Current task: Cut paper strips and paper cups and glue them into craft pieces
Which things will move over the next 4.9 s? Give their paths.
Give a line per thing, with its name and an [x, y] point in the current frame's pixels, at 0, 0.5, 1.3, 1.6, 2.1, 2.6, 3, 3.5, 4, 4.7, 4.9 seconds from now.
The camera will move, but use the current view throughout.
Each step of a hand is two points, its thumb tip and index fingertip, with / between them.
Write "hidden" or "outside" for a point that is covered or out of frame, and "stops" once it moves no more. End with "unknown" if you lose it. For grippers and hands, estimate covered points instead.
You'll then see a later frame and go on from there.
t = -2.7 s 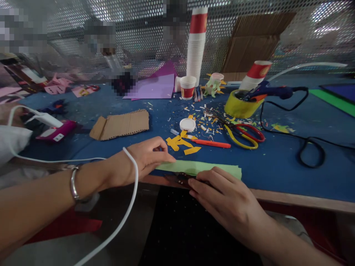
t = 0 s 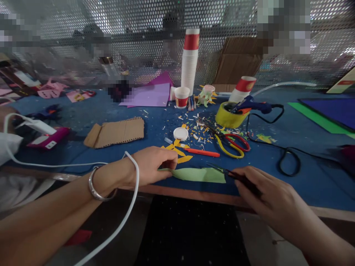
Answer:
light green paper strip: [194, 175] [185, 114] [174, 112] [168, 97] [174, 111] [188, 127] [198, 122] [206, 133] [205, 134] [201, 134] [201, 136]
light green paper strip: hidden [184, 122] [171, 119] [167, 122] stops
black thread snips: [237, 177] [238, 165] [227, 161] stops
left hand: [170, 174]/[170, 172] [174, 130]/[167, 128] [163, 118]/[160, 117] [159, 110]/[156, 112] [180, 113]/[174, 114] [192, 112]/[190, 110] [201, 135]/[205, 133] [205, 137]/[209, 148] [209, 124]/[203, 141] [207, 144]/[198, 142] [206, 145]/[196, 143]
right hand: [237, 180]/[231, 177] [241, 166]/[232, 162] [237, 161]/[226, 159] [234, 159]/[225, 159] [219, 148]/[209, 141] [201, 138]/[190, 141] [207, 121]/[203, 123] [207, 121]/[209, 122] [206, 123]/[208, 112] [204, 126]/[205, 117] [203, 125]/[204, 119]

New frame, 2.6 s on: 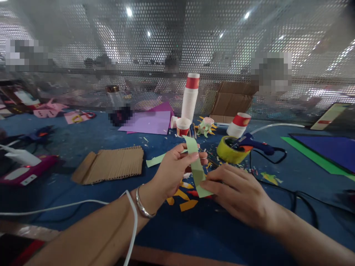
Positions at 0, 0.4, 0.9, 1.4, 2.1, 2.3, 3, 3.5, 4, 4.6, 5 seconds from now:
light green paper strip: [197, 167] [207, 162] [217, 177] [218, 179] [212, 177] [212, 179] [218, 178] [216, 176] [216, 183] [216, 188] [216, 187]
left hand: [201, 153]/[199, 149] [211, 179]/[216, 177] [217, 183]/[222, 196] [223, 172]/[216, 189] [219, 190]/[209, 186] [219, 192]/[206, 188] [226, 198]/[213, 198] [217, 191]/[208, 194] [218, 167]/[222, 176] [222, 182]/[211, 177] [224, 181]/[210, 179]
right hand: [214, 187]/[201, 189] [218, 164]/[214, 166] [219, 165]/[220, 166] [218, 167]/[219, 153] [215, 171]/[215, 159] [215, 169]/[215, 160] [224, 163]/[223, 161] [226, 161]/[225, 161] [230, 174]/[228, 172] [235, 164]/[225, 158] [221, 171]/[222, 172]

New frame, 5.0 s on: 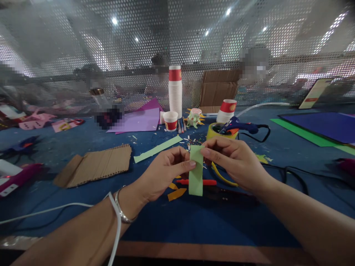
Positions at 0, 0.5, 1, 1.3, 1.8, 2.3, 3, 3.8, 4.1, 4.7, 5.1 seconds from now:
light green paper strip: [196, 171] [195, 174] [196, 174] [196, 174] [198, 178] [200, 169] [201, 168] [188, 166] [184, 163] [186, 162] [195, 179]
black thread snips: [230, 196] [230, 196] [230, 196] [230, 196] [230, 196] [230, 196] [230, 196] [230, 196] [231, 197] [238, 177] [231, 167]
left hand: [202, 163]/[190, 164] [201, 165]/[188, 165] [202, 165]/[188, 169] [202, 168]/[188, 173] [204, 168]/[188, 171] [212, 196]/[209, 187] [214, 189]/[207, 190] [196, 157]/[185, 161] [191, 154]/[185, 158] [192, 154]/[187, 157] [206, 171]/[198, 173]
right hand: [199, 153]/[202, 155] [200, 152]/[200, 151] [200, 150]/[200, 150] [199, 150]/[200, 151] [196, 156]/[197, 154] [199, 150]/[199, 149] [199, 149]/[200, 148] [208, 169]/[208, 172] [236, 198]/[233, 202] [229, 182]/[240, 186] [219, 172]/[217, 163]

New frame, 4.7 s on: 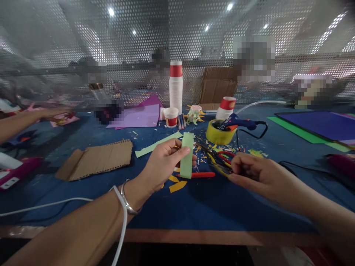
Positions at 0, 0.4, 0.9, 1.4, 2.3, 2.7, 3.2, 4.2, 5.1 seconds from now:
light green paper strip: [187, 156] [196, 172] [200, 178] [200, 179] [198, 178] [179, 149] [185, 155] [182, 150] [192, 150]
black thread snips: [236, 169] [230, 160] [227, 166] [226, 167] [229, 160] [223, 183] [225, 187] [228, 197] [228, 197]
left hand: [193, 147]/[188, 151] [206, 163]/[198, 166] [212, 170]/[203, 171] [213, 170]/[204, 173] [211, 168]/[208, 169] [184, 138]/[181, 140] [191, 144]/[188, 145] [187, 141]/[179, 146] [199, 154]/[190, 153]
right hand: [227, 174]/[237, 178] [219, 165]/[216, 157] [217, 172]/[214, 163] [217, 173]/[214, 165] [217, 163]/[217, 159] [219, 187]/[214, 180] [210, 164]/[206, 159] [196, 157]/[186, 150] [194, 151]/[199, 156]

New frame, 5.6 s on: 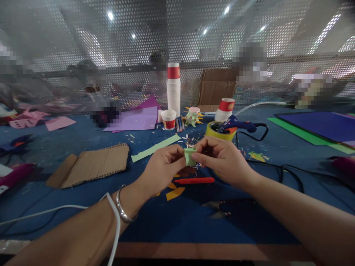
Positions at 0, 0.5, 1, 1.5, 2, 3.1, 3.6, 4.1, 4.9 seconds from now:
light green paper strip: [190, 156] [192, 155] [190, 154] [191, 157] [194, 166] [192, 167] [187, 157] [187, 156] [190, 154]
left hand: [197, 162]/[189, 163] [194, 156]/[193, 161] [196, 162]/[193, 162] [194, 167]/[195, 169] [195, 173]/[194, 176] [197, 164]/[191, 169] [191, 152]/[182, 156] [190, 152]/[188, 155] [196, 156]/[191, 159]
right hand: [189, 157]/[197, 155] [191, 152]/[200, 153] [190, 157]/[199, 153] [191, 157]/[190, 156] [193, 159]/[199, 162] [192, 154]/[195, 158] [195, 160]/[190, 160] [193, 158]/[193, 162] [193, 157]/[196, 161]

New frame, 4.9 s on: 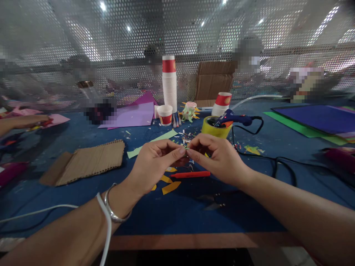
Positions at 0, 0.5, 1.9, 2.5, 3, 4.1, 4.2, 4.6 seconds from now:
left hand: [190, 150]/[186, 154] [188, 147]/[185, 151] [188, 148]/[186, 151] [189, 155]/[184, 144] [192, 156]/[185, 156] [190, 152]/[185, 155] stops

